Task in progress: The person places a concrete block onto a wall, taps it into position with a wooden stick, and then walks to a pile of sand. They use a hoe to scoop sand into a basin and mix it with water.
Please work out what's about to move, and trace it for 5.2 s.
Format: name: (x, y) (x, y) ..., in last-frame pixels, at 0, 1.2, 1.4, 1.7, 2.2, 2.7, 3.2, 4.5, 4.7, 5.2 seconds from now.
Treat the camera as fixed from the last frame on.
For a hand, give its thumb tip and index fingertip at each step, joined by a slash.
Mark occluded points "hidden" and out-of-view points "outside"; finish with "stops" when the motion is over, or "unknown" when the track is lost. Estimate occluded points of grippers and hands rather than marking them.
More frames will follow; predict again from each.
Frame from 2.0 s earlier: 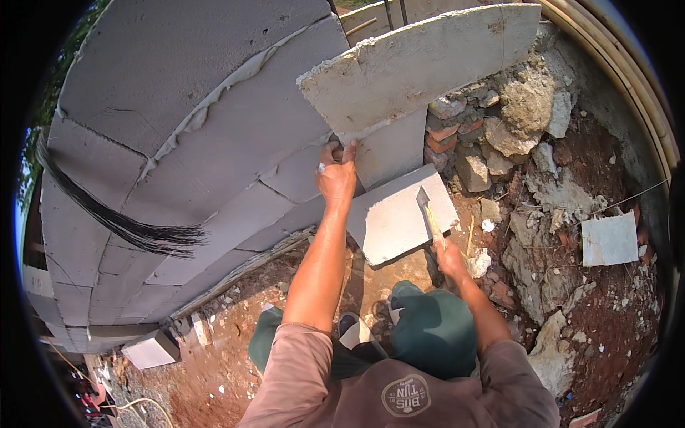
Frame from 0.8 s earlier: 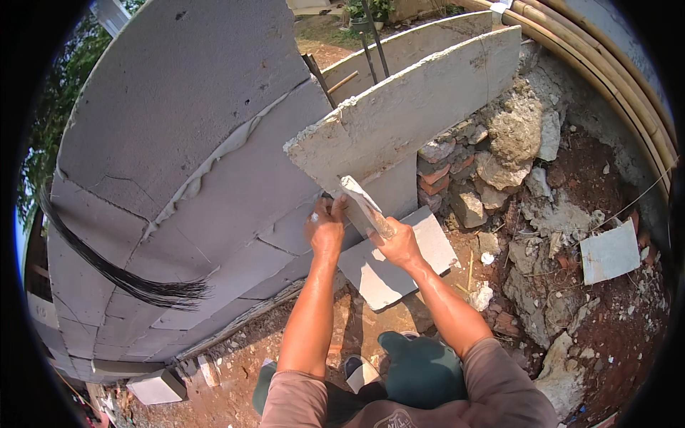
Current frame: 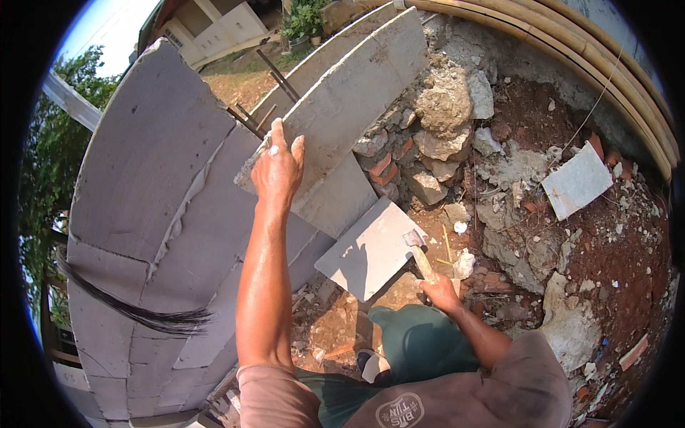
wooden-handled hatchet: (421, 260) (472, 206) (493, 226) (447, 53) (422, 60) outside (528, 392) (158, 382) (112, 378) (76, 336)
left hand: (301, 138)/(275, 122) (349, 60)/(327, 52) (341, 69)/(315, 72) (345, 75)/(318, 77) (346, 76)/(318, 77) (347, 74)/(318, 76) (411, 273)/(387, 250) outside outside outside
right hand: (421, 285)/(426, 281) (463, 235)/(467, 230) (490, 251)/(496, 251) (445, 54)/(458, 64) (426, 63)/(442, 72) outside (532, 419)/(536, 423) (144, 396)/(164, 378) (103, 399)/(117, 381) (73, 345)/(71, 322)

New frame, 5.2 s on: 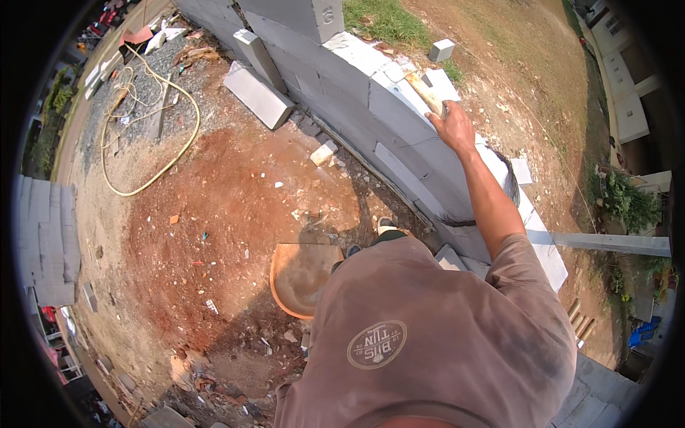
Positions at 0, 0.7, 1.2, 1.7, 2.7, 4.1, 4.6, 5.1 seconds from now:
wooden-handled hatchet: (423, 92) (409, 104) (411, 99) (416, 108) stops
left hand: (310, 331)/(316, 338) (289, 273)/(293, 279) (300, 267)/(302, 272) (302, 179)/(299, 185) (390, 122)/(380, 113) (408, 120)/(399, 102) (400, 117)/(393, 99) (389, 174)/(384, 162)
right hand: (428, 116)/(444, 106) (454, 136)/(460, 129) (437, 122)/(441, 115) (418, 265)/(424, 264) (526, 275)/(534, 278) (531, 268)/(533, 274) (523, 266)/(527, 273) (468, 308)/(470, 316)

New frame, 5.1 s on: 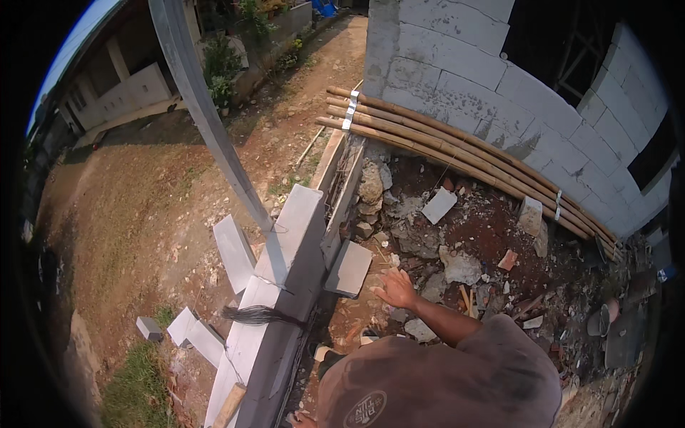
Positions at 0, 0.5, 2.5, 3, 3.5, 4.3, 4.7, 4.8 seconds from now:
left hand: (291, 403)/(282, 405) (329, 322)/(327, 316) unknown
right hand: (375, 293)/(382, 278) (462, 362)/(467, 365) (430, 412)/(429, 416) (413, 412)/(411, 415) (417, 419)/(414, 419) (489, 405)/(481, 408) (512, 423)/(502, 427) (497, 426)/(488, 427)

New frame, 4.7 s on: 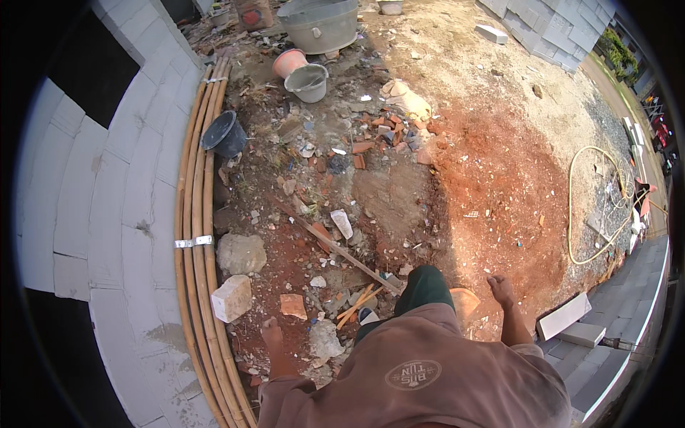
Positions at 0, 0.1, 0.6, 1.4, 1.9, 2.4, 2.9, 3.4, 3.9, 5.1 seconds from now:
white bucket with grey residue: (391, 6) (391, 6) (391, 6) (391, 6) (391, 6) (391, 6) (391, 6) (392, 3) outside outside
left hand: (274, 319)/(277, 320) (287, 287)/(288, 290) (328, 101)/(321, 105) (312, 58)/(307, 65) (325, 16)/(320, 21) (338, 18)/(338, 23) outside outside outside outside
right hand: (486, 278)/(488, 280) (487, 286)/(487, 293) (452, 160)/(454, 167) (442, 56)/(445, 63) (442, 37)/(444, 39) outside/(431, 1) outside (406, 7)/(412, 11) outside outside

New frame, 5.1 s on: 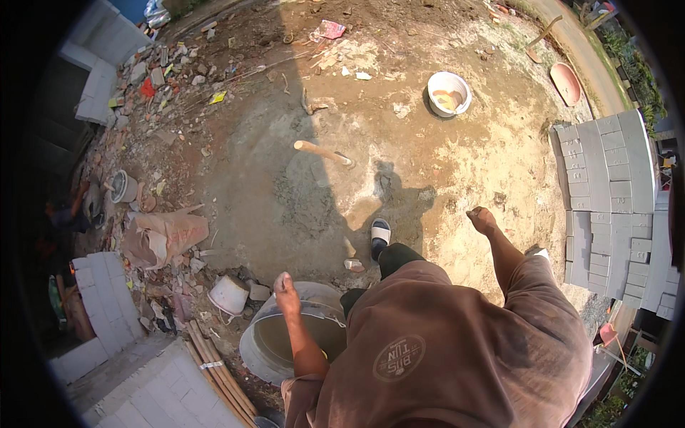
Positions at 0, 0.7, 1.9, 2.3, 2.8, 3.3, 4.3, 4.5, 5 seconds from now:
long wooden-handled hoe: (324, 153) (323, 157) (490, 239) (519, 260) (536, 225) (569, 226) (553, 210) (551, 202) (537, 205)
left hand: (288, 275)/(286, 274) (296, 158)/(286, 158) (472, 221)/(468, 209) (540, 234)/(532, 230) (561, 191)/(550, 191) (574, 205)/(570, 198) (558, 198)/(550, 194) (550, 189)/(541, 183) (530, 176)/(518, 168)
right hand: (467, 214)/(471, 217) (406, 359)/(404, 359) (463, 286)/(453, 288) (520, 275)/(505, 270) (521, 237)/(515, 238) (568, 231)/(563, 234) (551, 206)/(550, 213) (546, 202)/(542, 208) (527, 207)/(523, 210)

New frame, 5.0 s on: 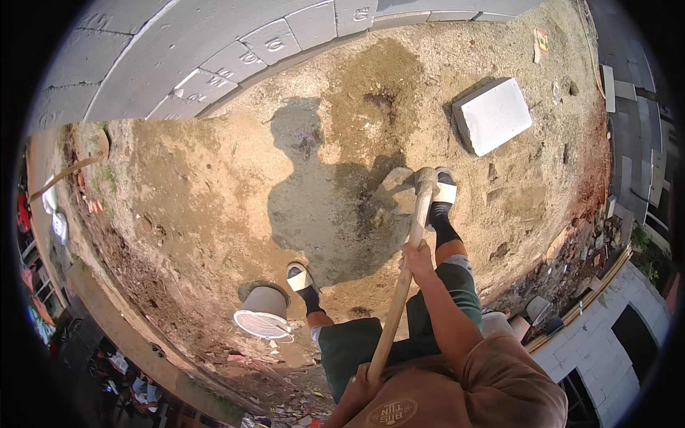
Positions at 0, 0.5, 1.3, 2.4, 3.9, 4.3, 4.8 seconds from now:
long wooden-handled hoe: (408, 267) (455, 126) (383, 276) (325, 219) (333, 226) (317, 200) (317, 200)
white bucket with orange bottom: (263, 314) (263, 314) (263, 314) (277, 310) (207, 370) (207, 370) hidden
left hand: (384, 380)/(369, 365) (451, 216)/(435, 207) (399, 353)/(388, 340) (299, 319)/(316, 312) (246, 356)/(247, 355) (167, 340)/(169, 335) (210, 323)/(209, 322)
right hand: (404, 246)/(408, 244) (445, 85)/(454, 90) (377, 243)/(383, 238) (395, 286)/(413, 283) (366, 259)/(383, 247) (370, 327)/(384, 307) (372, 390)/(369, 390)

